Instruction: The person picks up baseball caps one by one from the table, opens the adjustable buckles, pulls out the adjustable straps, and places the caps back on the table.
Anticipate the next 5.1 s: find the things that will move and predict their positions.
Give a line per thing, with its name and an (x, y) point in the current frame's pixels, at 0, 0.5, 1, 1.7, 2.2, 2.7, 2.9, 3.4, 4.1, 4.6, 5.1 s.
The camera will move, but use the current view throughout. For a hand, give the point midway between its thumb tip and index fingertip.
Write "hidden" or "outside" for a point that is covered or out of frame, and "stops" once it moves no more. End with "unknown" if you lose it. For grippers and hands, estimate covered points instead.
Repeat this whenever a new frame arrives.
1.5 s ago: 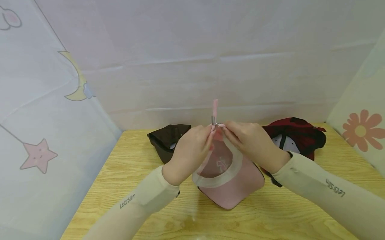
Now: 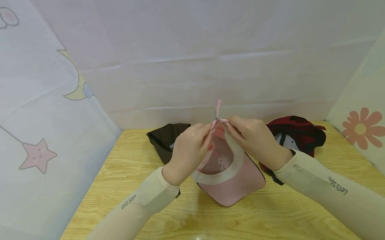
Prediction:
left hand: (218, 130) (217, 132) (219, 130) (218, 132) (217, 135) (216, 136) (215, 138) (210, 150) (229, 162) (239, 163) (235, 161)

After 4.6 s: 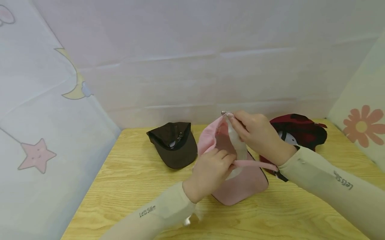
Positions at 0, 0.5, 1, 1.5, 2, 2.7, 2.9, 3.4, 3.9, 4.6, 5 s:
pink baseball cap: (231, 163) (232, 163) (232, 163) (231, 161) (231, 161) (232, 162) (232, 162) (229, 163) (227, 163) (224, 160) (224, 159)
left hand: (240, 162) (236, 161) (238, 162) (216, 165) (205, 167) (218, 185) (217, 183) (213, 182) (212, 178) (210, 173) (210, 173)
right hand: (236, 124) (237, 124) (238, 124) (239, 122) (239, 121) (240, 123) (242, 125) (244, 132) (248, 142) (261, 160) (260, 167)

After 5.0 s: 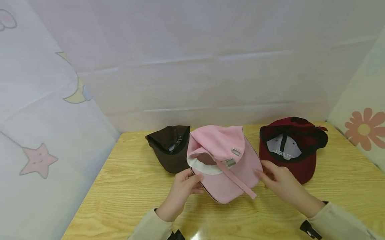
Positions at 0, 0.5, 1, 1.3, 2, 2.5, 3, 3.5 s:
pink baseball cap: (223, 163) (225, 164) (228, 162) (234, 156) (233, 156) (232, 153) (231, 148) (230, 144)
left hand: (208, 177) (208, 176) (208, 174) (204, 172) (201, 174) stops
right hand: (260, 171) (260, 180) (263, 179) (264, 175) (260, 172) (257, 169) (253, 163) (254, 157)

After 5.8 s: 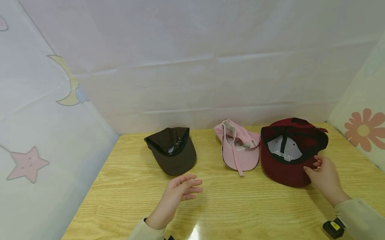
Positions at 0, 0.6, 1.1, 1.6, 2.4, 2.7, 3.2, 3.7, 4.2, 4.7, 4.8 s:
dark red baseball cap: (292, 150) (291, 151) (292, 151) (294, 143) (283, 138) (277, 139) (269, 139) (260, 141) (255, 142) (250, 144) (249, 145)
right hand: (316, 162) (320, 166) (320, 167) (324, 163) (313, 158) (308, 159) (300, 159) (292, 161) (286, 161) (282, 162) (281, 162)

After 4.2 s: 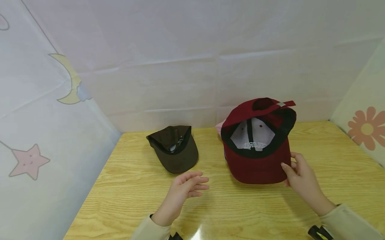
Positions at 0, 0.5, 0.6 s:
left hand: (206, 174) (213, 168) (214, 167)

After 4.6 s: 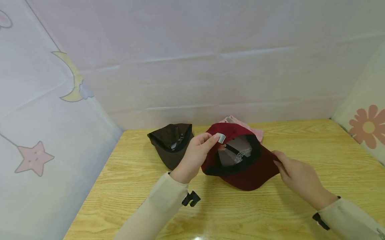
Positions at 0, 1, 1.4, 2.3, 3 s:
dark red baseball cap: (239, 156) (239, 156) (238, 157) (243, 164) (240, 158)
left hand: (225, 140) (230, 141) (230, 142) (235, 136) (238, 127)
right hand: (276, 158) (246, 129) (243, 132) (243, 125) (244, 121)

